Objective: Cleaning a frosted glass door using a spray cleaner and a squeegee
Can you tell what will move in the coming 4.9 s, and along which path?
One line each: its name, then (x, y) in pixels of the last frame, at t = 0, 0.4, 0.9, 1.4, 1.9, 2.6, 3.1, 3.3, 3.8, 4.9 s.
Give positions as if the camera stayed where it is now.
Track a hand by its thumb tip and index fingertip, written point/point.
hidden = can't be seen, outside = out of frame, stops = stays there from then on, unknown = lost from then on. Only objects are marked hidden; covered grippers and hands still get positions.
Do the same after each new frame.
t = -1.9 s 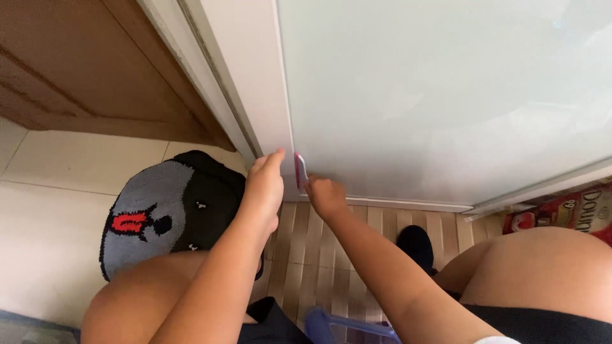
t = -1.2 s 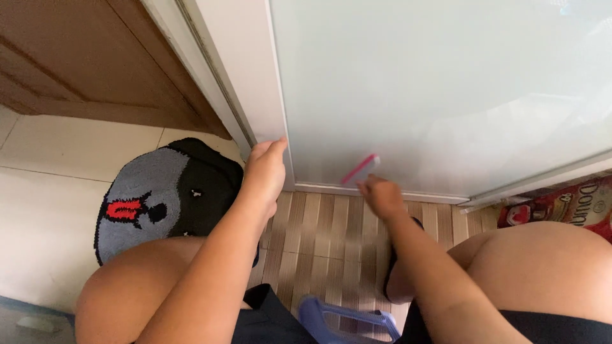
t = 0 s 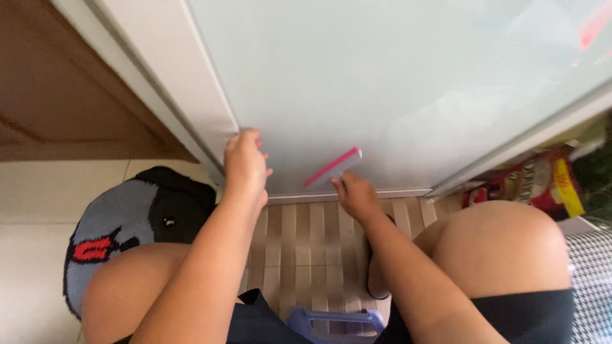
pink and white squeegee: (335, 169) (343, 123) (341, 174) (390, 113) (373, 166) (358, 105) (319, 86) (407, 112) (315, 114) (375, 92)
left hand: (256, 132)/(256, 136) (231, 130)/(249, 134) (231, 136)/(249, 140) (239, 131)/(259, 137) (237, 134)/(258, 141) (219, 129)/(225, 136) (214, 133)/(223, 138) (214, 133)/(217, 139) (194, 121)/(181, 125) (181, 133)/(190, 131)
right hand: (334, 179)/(344, 185) (343, 135)/(333, 143) (342, 181)/(335, 188) (392, 122)/(376, 135) (376, 170)/(365, 176) (348, 122)/(348, 133) (320, 113)/(335, 119) (401, 127)/(400, 139) (311, 138)/(322, 142) (366, 116)/(378, 130)

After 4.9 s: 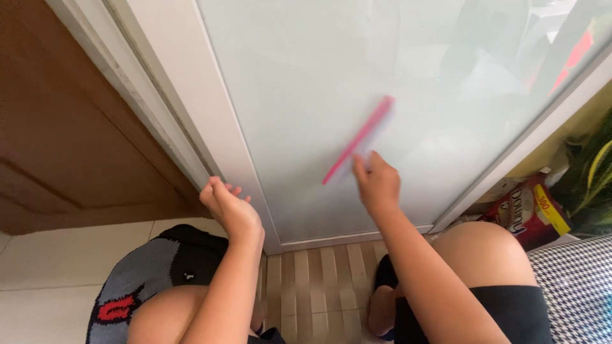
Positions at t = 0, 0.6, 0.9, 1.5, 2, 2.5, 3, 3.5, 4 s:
pink and white squeegee: (360, 141) (402, 127) (391, 140) (423, 111) (389, 172) (453, 164) (451, 204) (487, 170) (492, 164)
left hand: (212, 182)/(217, 182) (232, 175)/(256, 178) (231, 176)/(256, 182) (233, 176)/(258, 183) (239, 175)/(264, 183) (265, 170)/(287, 183) (267, 179)/(284, 196) (300, 197)/(290, 206) (288, 197)/(276, 206)
right hand: (355, 161)/(367, 171) (412, 129)/(396, 145) (393, 142)/(382, 158) (437, 111)/(417, 127) (397, 170)/(384, 183) (458, 168)/(433, 178) (460, 209)/(459, 202) (482, 186)/(488, 188) (482, 179)/(487, 182)

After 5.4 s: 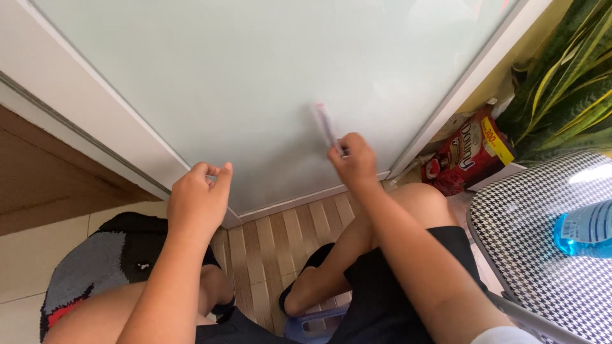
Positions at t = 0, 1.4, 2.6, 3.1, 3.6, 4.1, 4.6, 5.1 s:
pink and white squeegee: (327, 129) (340, 162) (395, 148) (350, 159) (412, 155) (392, 156) (344, 156) (326, 152)
left hand: (230, 167)/(222, 181) (243, 181)/(222, 188) (241, 184)/(221, 192) (240, 186)/(221, 192) (233, 187)/(214, 194) (240, 180)/(219, 187) stops
right hand: (336, 147)/(340, 147) (333, 177)/(338, 177) (383, 163)/(393, 157) (343, 174)/(344, 169) (382, 170)/(388, 171) (390, 166)/(392, 159) (334, 169)/(337, 168) (319, 169)/(322, 168)

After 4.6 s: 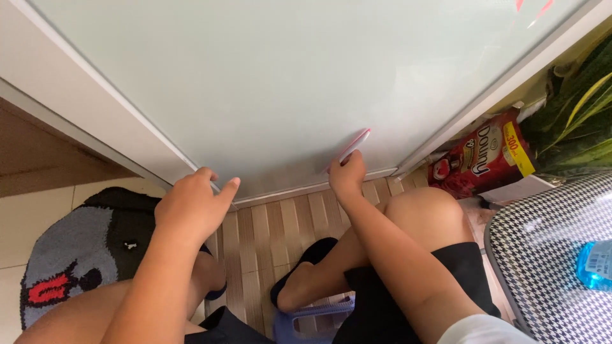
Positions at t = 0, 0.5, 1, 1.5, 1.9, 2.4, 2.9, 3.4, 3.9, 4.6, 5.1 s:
pink and white squeegee: (351, 149) (333, 145) (405, 146) (423, 149) (424, 149) (391, 143) (338, 130) (399, 144) (368, 155) (200, 129) (237, 115)
left hand: (235, 181)/(212, 184) (239, 178)/(214, 181) (237, 180)/(213, 184) (238, 181)/(213, 186) (237, 177)/(213, 181) (254, 174)/(230, 175) (255, 172)/(232, 171) (249, 179)/(226, 178) (247, 181)/(224, 179) (192, 185)/(190, 190) (192, 195)/(188, 195)
right hand: (339, 162)/(342, 161) (323, 162)/(327, 162) (398, 163)/(407, 163) (417, 157)/(433, 161) (413, 160)/(420, 160) (374, 153)/(378, 157) (323, 151)/(327, 151) (398, 159)/(405, 155) (384, 158)/(416, 144) (215, 153)/(227, 151) (247, 137)/(261, 136)

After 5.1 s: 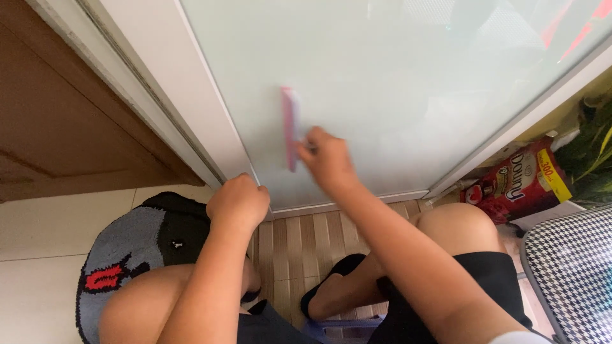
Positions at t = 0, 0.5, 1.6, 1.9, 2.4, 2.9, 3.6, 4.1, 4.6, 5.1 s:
pink and white squeegee: (292, 129) (355, 143) (355, 134) (382, 134) (361, 149) (405, 147) (522, 113) (531, 104) (380, 136) (361, 142)
left hand: (254, 190)/(248, 192) (260, 192)/(247, 188) (255, 187)/(226, 165) (265, 193)/(248, 182) (263, 194)/(246, 186) (279, 186)/(256, 178) (277, 187)/(254, 180) (278, 187)/(255, 180) (277, 189)/(256, 180) (270, 189)/(250, 180)
right hand: (298, 148)/(309, 147) (352, 156)/(360, 159) (351, 149)/(362, 151) (391, 137)/(383, 145) (365, 155)/(362, 154) (419, 151)/(405, 158) (493, 135)/(494, 133) (507, 128)/(507, 127) (386, 149)/(380, 161) (374, 143)/(362, 156)

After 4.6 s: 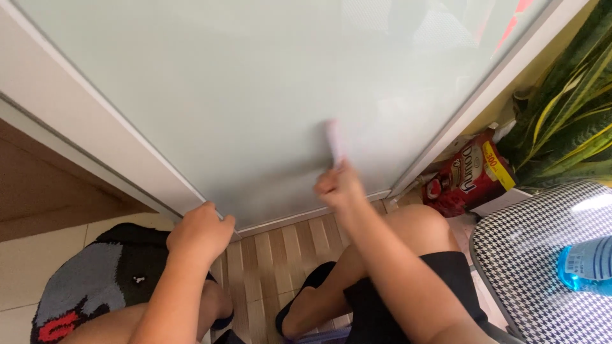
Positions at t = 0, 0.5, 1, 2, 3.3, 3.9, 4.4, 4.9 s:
pink and white squeegee: (336, 146) (312, 158) (300, 159) (199, 158) (325, 171) (333, 180) (346, 177) (321, 171)
blue spray cleaner bottle: (587, 266) (587, 266) (587, 266) (587, 266) (587, 266) (587, 266) (587, 266) outside
left hand: (228, 219)/(208, 210) (219, 222)/(200, 211) (215, 226)/(199, 214) (213, 221)/(201, 218) (250, 228)/(235, 219) (336, 186)/(347, 197) (346, 184)/(356, 196) (322, 181)/(337, 192)
right hand: (343, 159)/(338, 172) (325, 158)/(316, 172) (305, 162)/(302, 172) (211, 175)/(230, 176) (334, 166)/(322, 185) (344, 193)/(349, 207) outside outside

